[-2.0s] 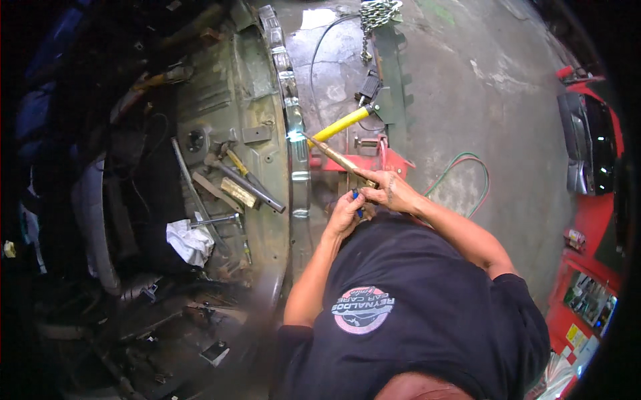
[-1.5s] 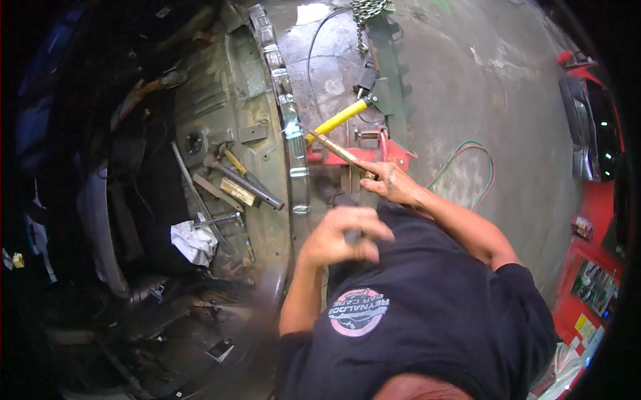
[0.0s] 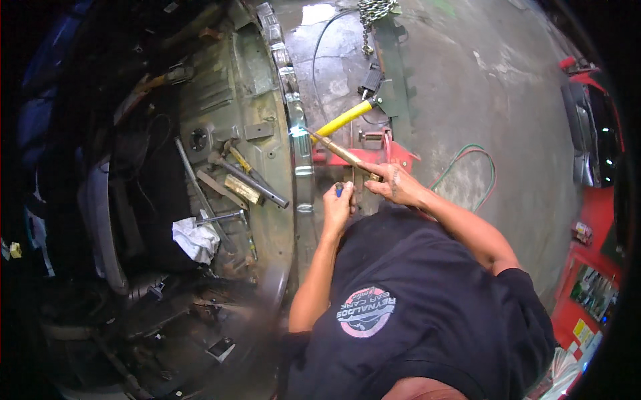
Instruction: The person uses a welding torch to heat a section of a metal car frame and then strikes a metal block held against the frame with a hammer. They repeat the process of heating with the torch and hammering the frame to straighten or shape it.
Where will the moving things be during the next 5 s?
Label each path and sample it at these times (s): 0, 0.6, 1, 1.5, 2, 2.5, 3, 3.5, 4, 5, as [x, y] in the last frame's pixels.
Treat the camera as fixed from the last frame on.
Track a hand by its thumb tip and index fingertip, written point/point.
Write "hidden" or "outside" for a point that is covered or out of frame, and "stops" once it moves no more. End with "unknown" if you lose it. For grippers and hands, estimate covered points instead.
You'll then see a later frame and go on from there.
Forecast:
brass welding torch: [349, 157] [352, 160] [352, 161] [351, 160] [354, 158] [354, 149] [345, 139] [351, 152] [352, 159] [344, 162]
small blue lighter: [340, 192] [360, 199] [360, 205] [358, 203] [358, 202] [360, 196] [355, 187] [361, 198] [361, 203] [356, 205]
left hand: [351, 183]/[356, 190] [368, 190]/[375, 191] [369, 191]/[375, 192] [369, 190]/[372, 195] [367, 191]/[375, 192] [368, 184]/[376, 186] [359, 172]/[371, 175] [372, 186]/[378, 190] [368, 189]/[377, 191] [363, 190]/[371, 192]
right hand: [371, 187]/[361, 162] [371, 189]/[363, 164] [371, 191]/[361, 164] [373, 194]/[361, 163] [370, 192]/[361, 161] [371, 186]/[364, 157] [362, 172]/[356, 143] [376, 185]/[362, 158] [370, 189]/[360, 162] [363, 187]/[353, 165]

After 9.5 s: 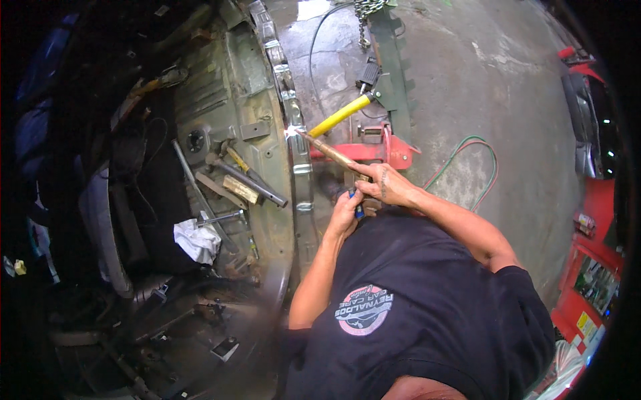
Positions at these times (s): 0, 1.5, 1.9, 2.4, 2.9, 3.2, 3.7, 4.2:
brass welding torch: [342, 159] [347, 157] [346, 156] [376, 168] [386, 176] [382, 163] [355, 159] [352, 156]
small blue lighter: [356, 202] [361, 201] [362, 201] [301, 166] [300, 158] [316, 159] [353, 196] [356, 214]
left hand: [361, 189]/[371, 190] [367, 188]/[377, 189] [367, 187]/[376, 190] [290, 160]/[297, 154] [286, 151]/[302, 153] [302, 150]/[318, 153] [359, 183]/[360, 186] [364, 206]/[365, 210]
right hand: [360, 185]/[351, 161] [368, 183]/[358, 161] [367, 184]/[358, 162] [407, 191]/[393, 169] [423, 197]/[406, 179] [410, 190]/[398, 169] [377, 186]/[368, 164] [374, 182]/[363, 160]

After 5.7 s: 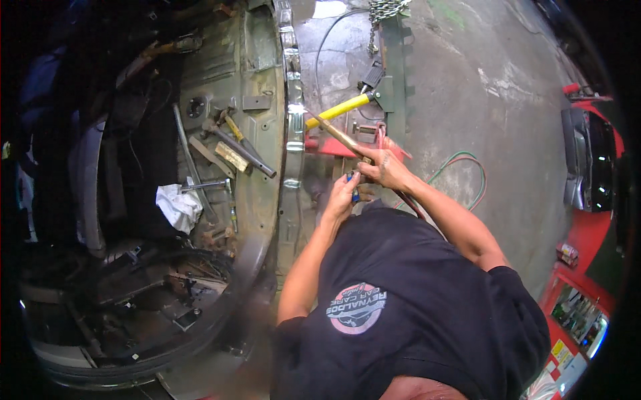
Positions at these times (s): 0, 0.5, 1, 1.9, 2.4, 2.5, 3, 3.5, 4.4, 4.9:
brass welding torch: [346, 140] [345, 140] [339, 138] [337, 141] [339, 142] [336, 142] [344, 141] [337, 138] stops
small blue lighter: [353, 188] [353, 185] [346, 184] [340, 190] stops
left hand: [357, 173]/[365, 173] [358, 172]/[367, 172] [351, 170]/[360, 171] [345, 176]/[351, 174] [346, 175]/[352, 174] [343, 175]/[349, 174] [349, 174]/[355, 174] [345, 176]/[350, 176] stops
right hand: [361, 166]/[354, 145] [360, 164]/[355, 145] [355, 163]/[347, 144] [349, 170]/[343, 150] [351, 170]/[344, 148] [348, 170]/[341, 148] [353, 170]/[348, 149] [349, 171]/[345, 149] stops

